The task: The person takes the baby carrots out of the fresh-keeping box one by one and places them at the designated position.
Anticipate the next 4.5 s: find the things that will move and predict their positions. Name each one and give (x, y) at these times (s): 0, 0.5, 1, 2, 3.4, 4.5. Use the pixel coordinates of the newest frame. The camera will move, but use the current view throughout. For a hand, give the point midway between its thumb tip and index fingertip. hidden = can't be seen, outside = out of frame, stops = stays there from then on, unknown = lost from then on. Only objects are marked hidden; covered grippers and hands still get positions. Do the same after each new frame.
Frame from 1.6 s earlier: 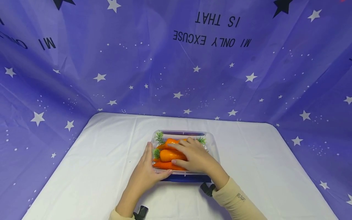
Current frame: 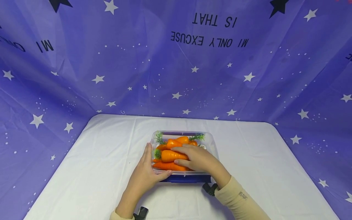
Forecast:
orange toy carrot with green leaves: (177, 156) (179, 156) (190, 149) (211, 139) (221, 138) (227, 141)
right hand: (171, 156) (174, 156) (186, 149) (208, 138) (218, 137) (226, 140)

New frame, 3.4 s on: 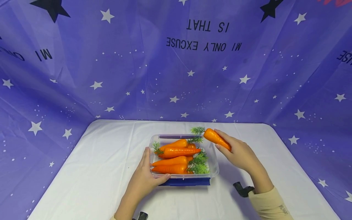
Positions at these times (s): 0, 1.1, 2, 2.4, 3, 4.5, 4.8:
orange toy carrot with green leaves: (218, 140) (224, 143) (223, 146) (223, 146) (221, 148) (223, 151) (225, 152)
right hand: (215, 138) (223, 142) (223, 144) (223, 145) (222, 146) (225, 150) (225, 150)

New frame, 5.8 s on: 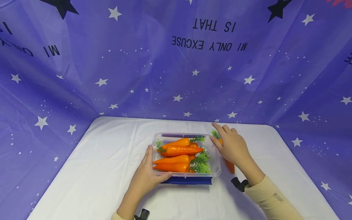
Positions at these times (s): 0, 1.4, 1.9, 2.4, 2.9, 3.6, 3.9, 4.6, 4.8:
glossy dark orange toy carrot with green leaves: (183, 150) (183, 150) (180, 151) (181, 151) (181, 151) (183, 152) (183, 151) (196, 142) (203, 138)
right hand: (211, 132) (180, 147) (180, 148) (179, 149) (179, 150) (180, 153) (179, 153) (195, 144) (202, 139)

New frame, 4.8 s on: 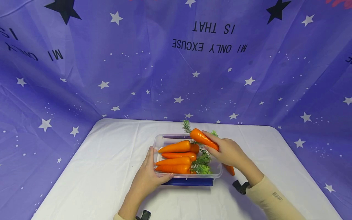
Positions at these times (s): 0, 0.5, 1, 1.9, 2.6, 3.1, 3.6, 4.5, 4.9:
glossy dark orange toy carrot with green leaves: (204, 139) (225, 134) (237, 141) (238, 147) (237, 147) (237, 148) (238, 149) stops
right hand: (203, 141) (224, 135) (237, 141) (238, 148) (237, 148) (238, 150) (238, 151) (239, 153) (240, 155)

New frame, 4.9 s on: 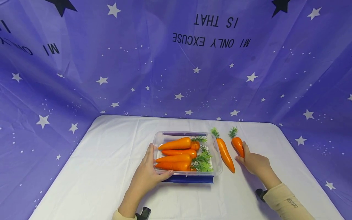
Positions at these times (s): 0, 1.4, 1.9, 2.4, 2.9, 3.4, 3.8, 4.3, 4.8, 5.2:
orange toy carrot with green leaves: (177, 144) (177, 144) (177, 144) (177, 144) (176, 144) (177, 146) (178, 146) (181, 146) (186, 147) (189, 148)
right hand: (241, 152) (211, 133) (185, 135) (179, 142) (179, 144) (180, 147) (180, 146) (182, 147) (185, 149) (186, 151)

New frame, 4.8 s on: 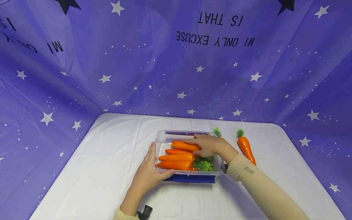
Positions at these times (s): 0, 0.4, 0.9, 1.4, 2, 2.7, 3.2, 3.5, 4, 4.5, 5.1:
orange toy carrot with green leaves: (188, 147) (191, 148) (197, 145) (210, 137) (237, 138) (262, 146) (266, 150) (266, 151) (265, 154) (264, 157) (263, 157)
right hand: (187, 148) (188, 150) (192, 146) (204, 137) (233, 137) (257, 145) (262, 149) (261, 150) (261, 152) (260, 154) (261, 155)

